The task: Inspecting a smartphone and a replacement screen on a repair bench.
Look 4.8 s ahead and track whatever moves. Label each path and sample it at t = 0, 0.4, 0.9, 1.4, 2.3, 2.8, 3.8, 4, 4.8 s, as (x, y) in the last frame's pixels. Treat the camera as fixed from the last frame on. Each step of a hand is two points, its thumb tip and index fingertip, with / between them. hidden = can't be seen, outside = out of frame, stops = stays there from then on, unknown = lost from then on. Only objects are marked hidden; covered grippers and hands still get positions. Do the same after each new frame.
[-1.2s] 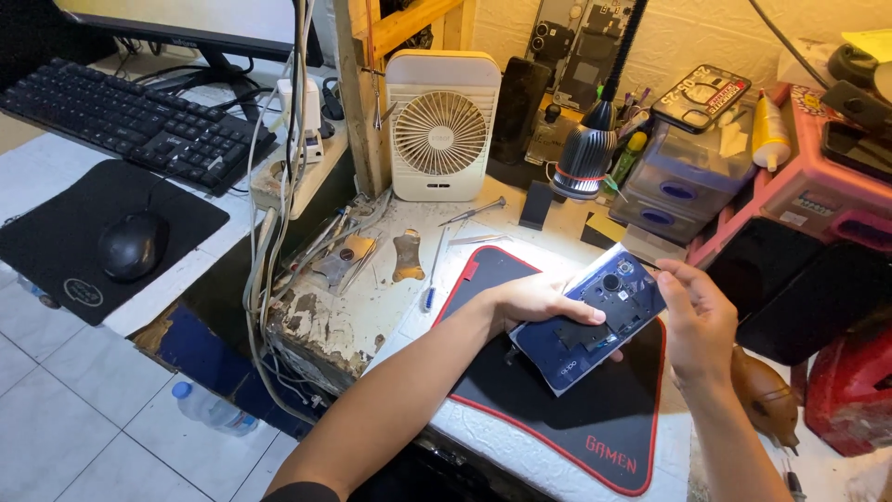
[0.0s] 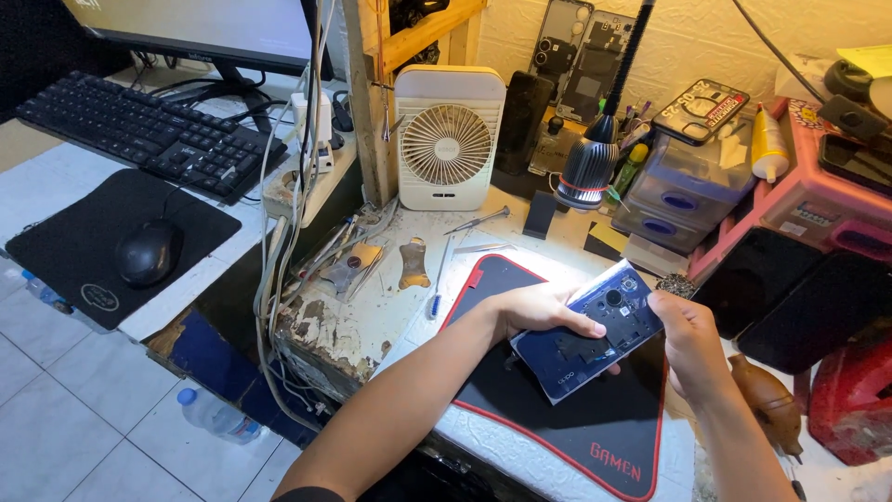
blue smartphone stacked with replacement screen: (588, 332) (590, 333) (589, 334) (589, 333) (573, 286) (590, 286) (650, 272) (696, 267) (703, 266)
left hand: (604, 330)/(612, 312) (608, 348)/(609, 322) (612, 347)/(612, 320) (612, 349)/(613, 320) (589, 268)/(589, 260) (568, 244)/(601, 254) (570, 250)/(579, 274) (597, 269)/(593, 286) (602, 295)/(596, 303)
right hand: (653, 292)/(631, 315) (643, 291)/(648, 330) (639, 292)/(643, 329) (642, 293)/(641, 328) (605, 308)/(606, 285) (586, 308)/(599, 270) (626, 294)/(637, 273) (657, 287)/(695, 268) (645, 287)/(693, 266)

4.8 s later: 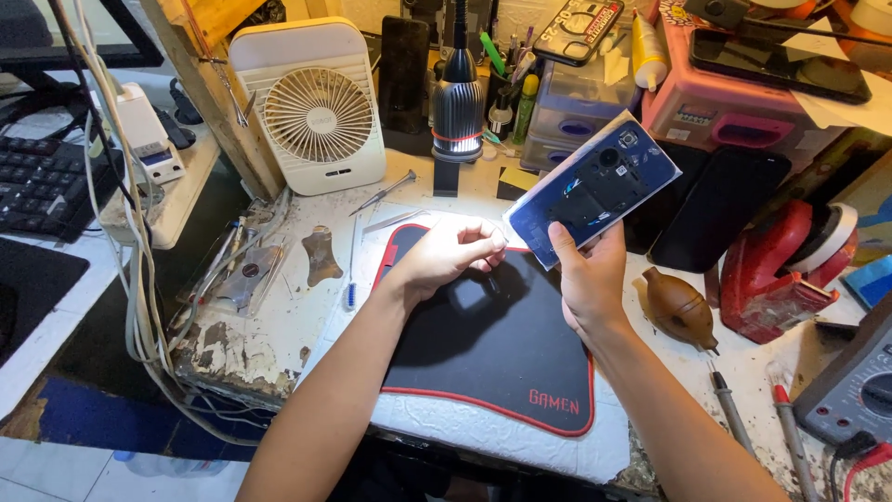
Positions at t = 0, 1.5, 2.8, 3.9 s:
blue smartphone stacked with replacement screen: (592, 190) (578, 202) (554, 207) (510, 216)
left hand: (507, 241)/(505, 251) (487, 205)/(492, 225) (506, 237)/(497, 236) (511, 225)/(504, 178)
right hand: (543, 224)/(585, 191) (535, 233)/(567, 197) (520, 246)/(541, 208) (499, 264)/(524, 207)

